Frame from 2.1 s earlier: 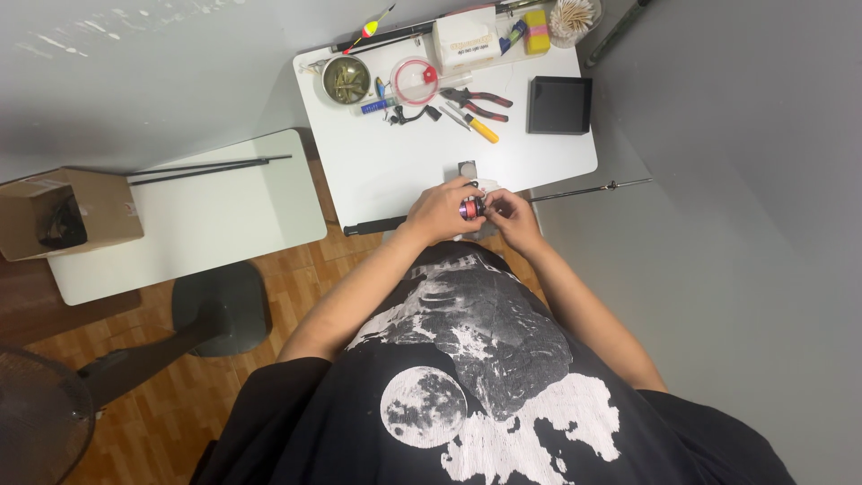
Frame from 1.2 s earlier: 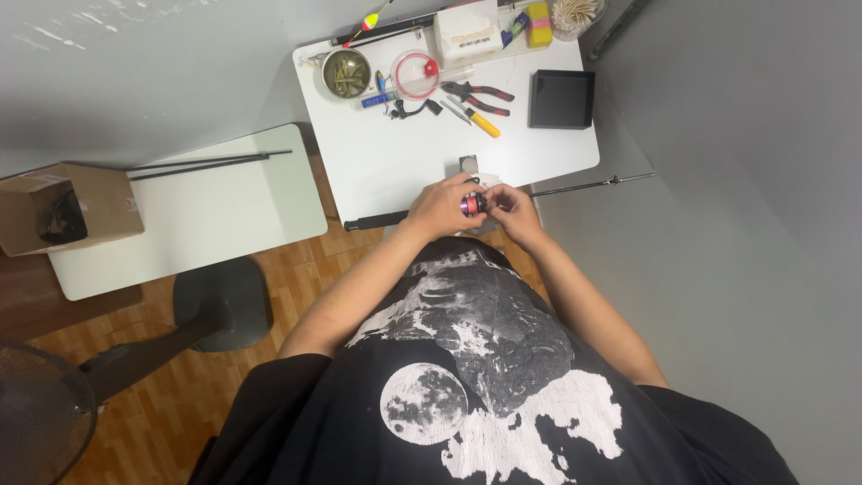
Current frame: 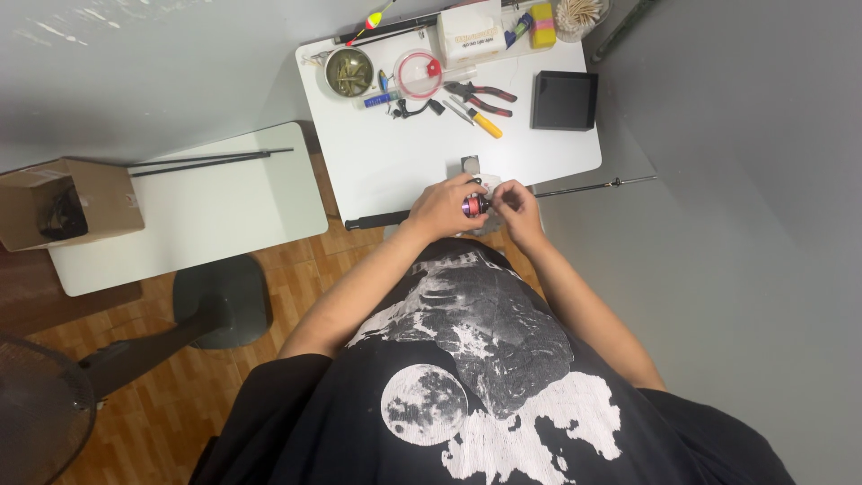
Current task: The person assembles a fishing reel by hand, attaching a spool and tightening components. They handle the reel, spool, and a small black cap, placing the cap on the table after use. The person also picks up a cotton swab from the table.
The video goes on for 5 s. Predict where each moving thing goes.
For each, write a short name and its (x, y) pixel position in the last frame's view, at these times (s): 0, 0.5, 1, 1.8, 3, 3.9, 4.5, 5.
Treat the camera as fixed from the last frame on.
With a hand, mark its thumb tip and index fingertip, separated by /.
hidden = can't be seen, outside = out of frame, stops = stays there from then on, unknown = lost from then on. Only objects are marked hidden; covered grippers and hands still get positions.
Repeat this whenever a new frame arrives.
small black drag cap: (485, 203) (484, 203) (484, 202) (486, 202) (521, 180) (507, 181) (420, 138) (352, 127)
left hand: (484, 220)/(483, 193) (482, 219)/(482, 193) (482, 220)/(484, 191) (484, 219)/(489, 184) (484, 217)/(486, 185) (500, 203)/(503, 168) (427, 153)/(415, 129) (358, 134)/(344, 122)
right hand: (492, 202)/(496, 199) (487, 209)/(492, 200) (490, 199)/(494, 193) (488, 212)/(499, 200) (528, 190)/(539, 173) (520, 182)/(511, 169) (515, 178)/(510, 162) (549, 193)/(548, 179)

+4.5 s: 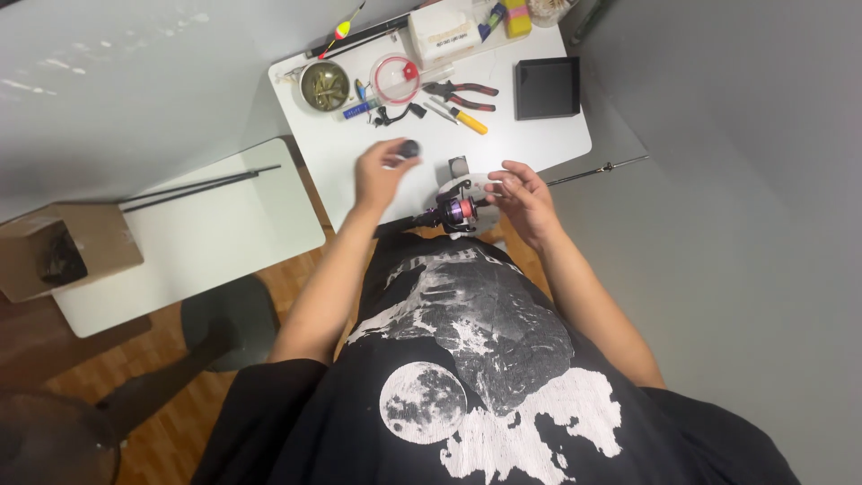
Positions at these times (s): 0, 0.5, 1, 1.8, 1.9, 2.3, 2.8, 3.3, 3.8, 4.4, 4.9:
small black drag cap: (408, 148) (346, 140) (341, 128) stops
purple spool with red line: (462, 210) (462, 210) (462, 210) (468, 217) (468, 217) (473, 212) (500, 205) (504, 196) (446, 170) (370, 143) (365, 146)
left hand: (419, 161)/(406, 138) (353, 146)/(339, 135) (345, 139)/(323, 122) (451, 243)/(450, 200) (454, 247)/(453, 199) (456, 243)/(452, 196) (453, 243)/(451, 194) (478, 232)/(471, 173) (445, 187)/(429, 156) (374, 154)/(365, 127) (368, 157)/(356, 128)
right hand: (507, 181)/(502, 165) (544, 193)/(542, 179) (542, 194)/(541, 179) (479, 227)/(476, 204) (477, 226)/(474, 204) (483, 215)/(481, 198) (513, 205)/(510, 190) (516, 199)/(514, 177) (495, 211)/(495, 168) (496, 207)/(493, 189) (474, 220)/(473, 210)

